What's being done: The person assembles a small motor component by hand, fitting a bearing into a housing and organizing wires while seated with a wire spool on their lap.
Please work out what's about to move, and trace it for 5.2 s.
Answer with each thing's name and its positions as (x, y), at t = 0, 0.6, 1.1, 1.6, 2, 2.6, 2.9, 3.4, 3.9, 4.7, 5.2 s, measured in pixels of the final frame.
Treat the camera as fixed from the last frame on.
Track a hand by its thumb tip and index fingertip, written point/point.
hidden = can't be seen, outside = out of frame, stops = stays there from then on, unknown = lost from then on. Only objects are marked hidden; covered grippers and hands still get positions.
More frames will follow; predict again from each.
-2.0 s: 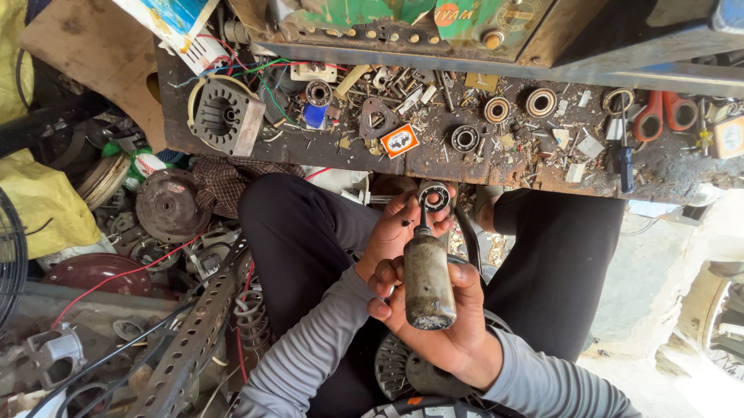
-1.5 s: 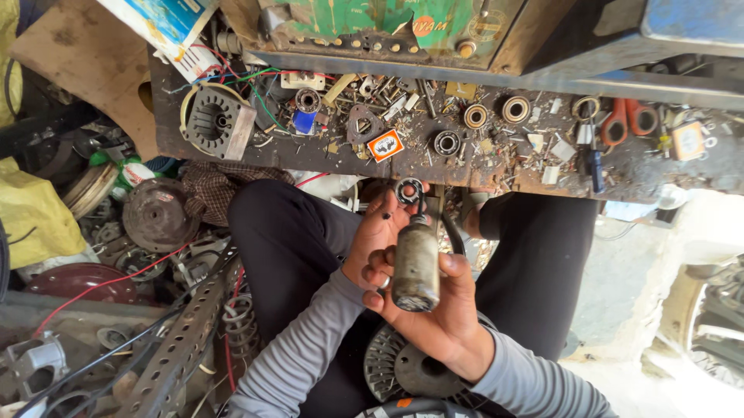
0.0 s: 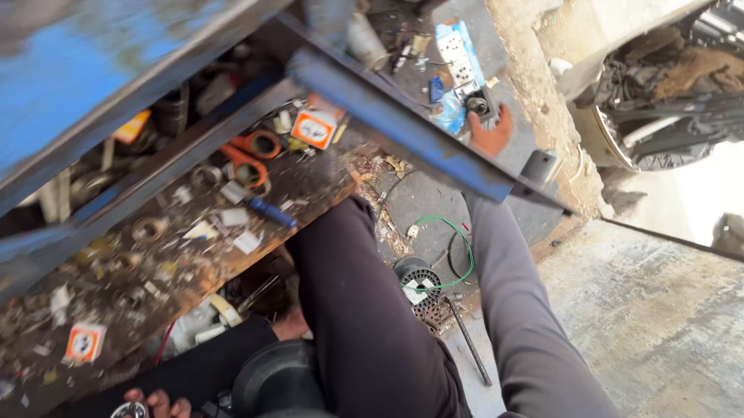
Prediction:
small steel ball bearing: hidden (117, 413) outside outside (126, 415) (197, 337) (190, 342) (177, 366) (181, 362) (188, 357) (199, 357)
right hand: (480, 104)/(510, 92) (286, 365)/(269, 356) (172, 357)/(151, 354) (169, 349)/(165, 343) (219, 318)/(225, 316) (216, 386)/(202, 384) (200, 382)/(191, 375) (213, 343)/(204, 342) (208, 389)/(220, 381) (221, 370)/(215, 351) (224, 386)/(199, 357)

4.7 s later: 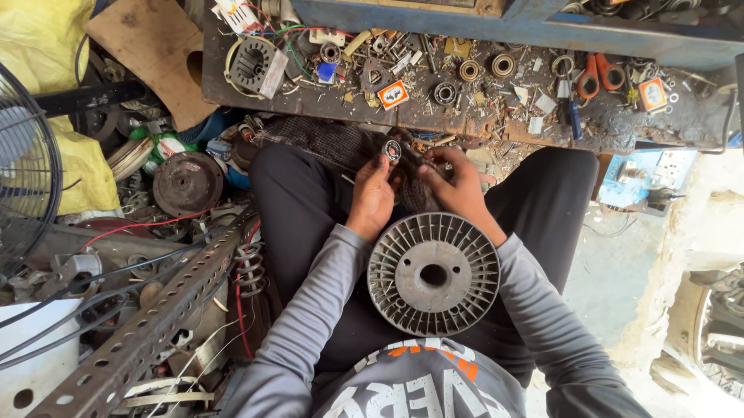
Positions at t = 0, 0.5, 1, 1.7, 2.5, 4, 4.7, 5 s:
small steel ball bearing: (392, 151) (395, 158) (396, 160) (391, 156) (401, 151) (412, 158) stops
brown checkered cloth: (355, 149) (348, 148) (380, 146) (371, 152) (376, 152) (387, 156) stops
left hand: (381, 158)/(389, 155) (379, 155)/(389, 157) (392, 174)/(398, 154) (376, 152)/(386, 153) (387, 154)/(395, 150) (391, 151)/(411, 142) stops
right hand: (420, 173)/(425, 161) (406, 185)/(413, 154) (415, 190)/(417, 158) (420, 190)/(414, 156) (414, 188)/(413, 149) (414, 182)/(430, 141) (422, 167)/(427, 159) (420, 169)/(427, 161)

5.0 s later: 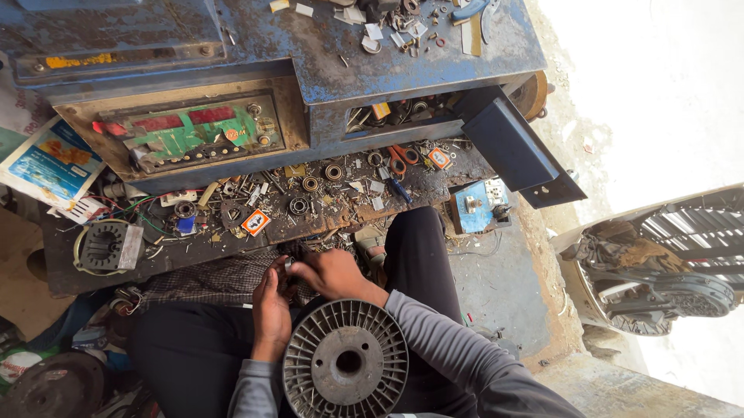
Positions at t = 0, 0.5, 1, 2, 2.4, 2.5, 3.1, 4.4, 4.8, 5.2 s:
small steel ball bearing: (287, 266) (288, 272) (289, 278) (285, 274) (293, 271) (295, 283) (288, 293) (285, 284) stops
brown checkered cloth: (232, 281) (250, 280) (235, 289) (231, 283) (241, 281) (242, 289) (240, 291) (231, 290) stops
left hand: (269, 271)/(283, 258) (279, 272)/(294, 262) (267, 280)/(284, 270) (265, 277)/(284, 269) (270, 279)/(288, 274) (277, 291)/(292, 280) (269, 302)/(288, 293) (261, 293)/(284, 282) stops
right hand: (295, 275)/(300, 266) (298, 281)/(294, 254) (288, 290)/(292, 261) (288, 283)/(294, 262) (315, 258)/(320, 267) (318, 255)/(324, 265) (311, 293)/(304, 263) (298, 288)/(300, 273) (298, 283)/(305, 280) (294, 275)/(307, 276)

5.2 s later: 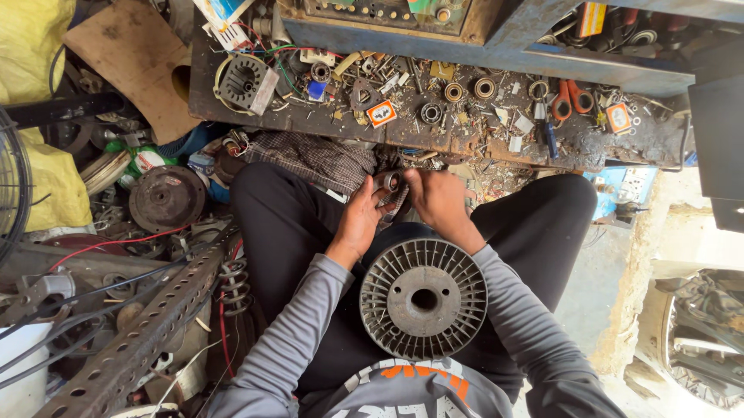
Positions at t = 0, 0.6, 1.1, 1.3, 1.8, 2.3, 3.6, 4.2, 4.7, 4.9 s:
left hand: (366, 180)/(388, 180) (366, 179)/(387, 180) (364, 182)/(384, 182) (365, 182)/(382, 179) (366, 180)/(385, 179) (364, 180)/(383, 179) (364, 181)/(384, 179) (368, 181)/(386, 178) (379, 179)/(394, 181) (382, 180)/(395, 182)
right hand: (403, 176)/(413, 183) (401, 181)/(411, 172) (390, 193)/(401, 166) (393, 188)/(404, 181) (400, 180)/(406, 188) (391, 184)/(404, 183) (388, 192)/(401, 155) (395, 189)/(398, 169) (409, 189)/(413, 163) (387, 209)/(397, 175)

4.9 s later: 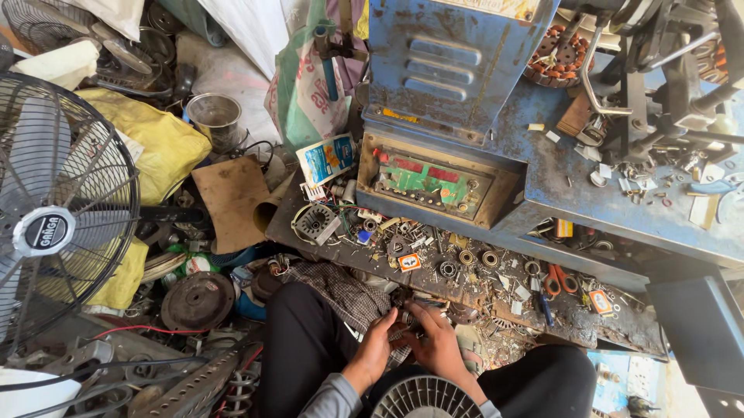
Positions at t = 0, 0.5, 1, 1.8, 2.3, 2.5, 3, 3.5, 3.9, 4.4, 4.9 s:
right hand: (400, 329)/(412, 301) (415, 319)/(419, 300) (416, 326)/(422, 305) (418, 318)/(420, 304) (410, 324)/(422, 298) (406, 321)/(415, 298) (412, 317)/(419, 295) (406, 320)/(416, 296) (393, 324)/(408, 293) (402, 318)/(411, 292) (398, 317)/(414, 289)

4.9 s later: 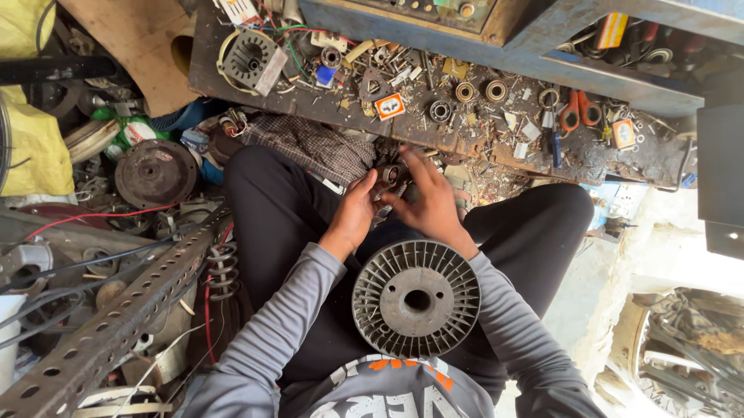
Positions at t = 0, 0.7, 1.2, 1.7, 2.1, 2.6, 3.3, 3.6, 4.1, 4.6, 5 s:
small steel ball bearing: (392, 174) (387, 172) (387, 173) (387, 171) (387, 172) (376, 172) (380, 164) (378, 170) stops
brown checkered cloth: (331, 151) (329, 147) (327, 145) (327, 146) (328, 145) (337, 150) (344, 146) (348, 147) (354, 147) stops
left hand: (370, 172)/(387, 171) (368, 170)/(385, 169) (370, 171)/(385, 169) (369, 170)/(385, 168) (368, 170)/(385, 168) (355, 166)/(374, 169) (364, 171)/(374, 167) (363, 169)/(375, 167) (372, 175)/(379, 163) (367, 172)/(377, 162) (365, 170)/(376, 169)
right hand: (388, 183)/(406, 148) (386, 185)/(407, 148) (382, 189)/(392, 152) (388, 177)/(403, 141) (386, 188)/(401, 155) (411, 168)/(412, 163) (409, 174)/(410, 169) (409, 177)/(411, 168) (410, 181)/(412, 169) stops

